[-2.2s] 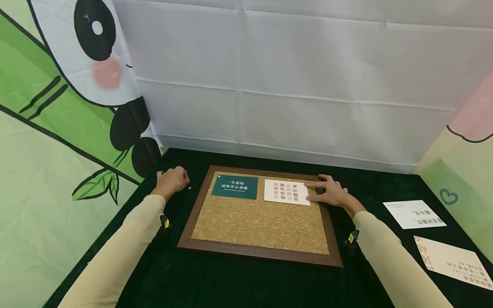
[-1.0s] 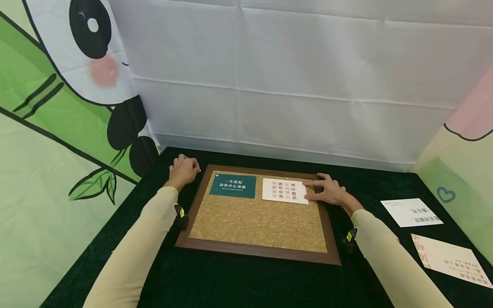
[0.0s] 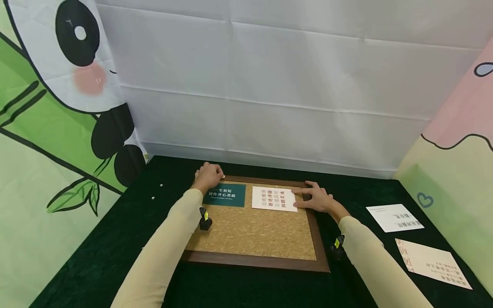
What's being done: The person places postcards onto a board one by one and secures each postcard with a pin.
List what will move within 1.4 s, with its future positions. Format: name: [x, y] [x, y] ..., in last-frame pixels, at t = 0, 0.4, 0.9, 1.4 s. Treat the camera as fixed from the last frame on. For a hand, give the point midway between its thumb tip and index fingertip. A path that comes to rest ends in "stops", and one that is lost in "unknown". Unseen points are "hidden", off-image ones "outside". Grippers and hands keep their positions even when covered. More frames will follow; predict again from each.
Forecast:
small white pushpin: [223, 179] [239, 179] [253, 184] hidden
left hand: [216, 176] [231, 178] [243, 184] unknown

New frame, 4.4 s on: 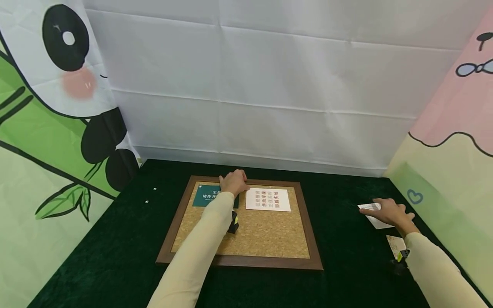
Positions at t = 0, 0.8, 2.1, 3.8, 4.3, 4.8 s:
white postcard with black text: [384, 216] hidden [376, 210] [365, 208] [351, 210] [352, 210]

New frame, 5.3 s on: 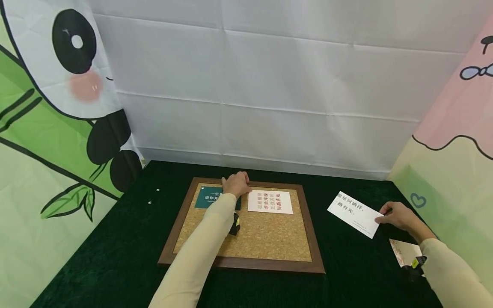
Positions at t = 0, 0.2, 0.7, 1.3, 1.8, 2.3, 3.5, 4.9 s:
white postcard with black text: [355, 215] [356, 213] [357, 207] [339, 196] [308, 201] [283, 218] [274, 229] [276, 229]
left hand: [243, 187] [243, 187] [243, 187] [243, 187] [243, 187] [243, 187] [244, 185] [203, 172]
right hand: [370, 216] [373, 212] [375, 205] [356, 194] [325, 195] [300, 205] [287, 216] [288, 228]

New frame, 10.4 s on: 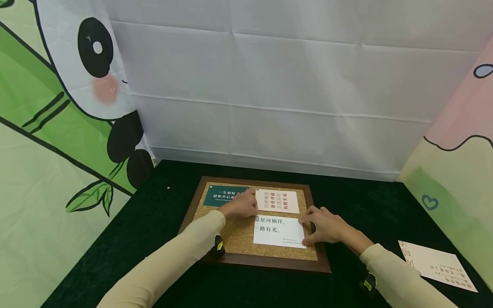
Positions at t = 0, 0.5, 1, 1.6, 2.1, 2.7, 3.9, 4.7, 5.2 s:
cream postcard with red text and patterned edge: [437, 265] [437, 265] [437, 265] [437, 265] [437, 265] [435, 264] [413, 247] [400, 238] [391, 235]
right hand: [292, 231] [292, 231] [293, 231] [322, 221] [388, 239] [392, 247] [411, 243] [398, 239] unknown

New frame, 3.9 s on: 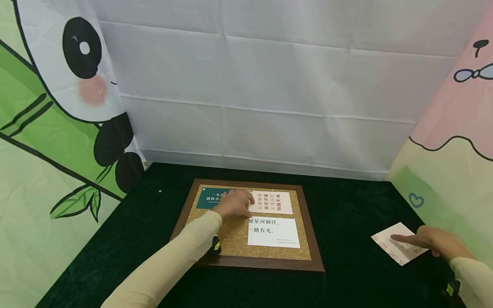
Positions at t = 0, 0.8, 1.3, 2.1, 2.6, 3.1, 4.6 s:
cream postcard with red text and patterned edge: [401, 244] [389, 236] [381, 233] [368, 227] [367, 228] [363, 226] [331, 204]
left hand: [246, 209] [247, 209] [247, 209] [247, 209] [247, 209] [247, 209] [211, 188]
right hand: [399, 240] [387, 237] unknown

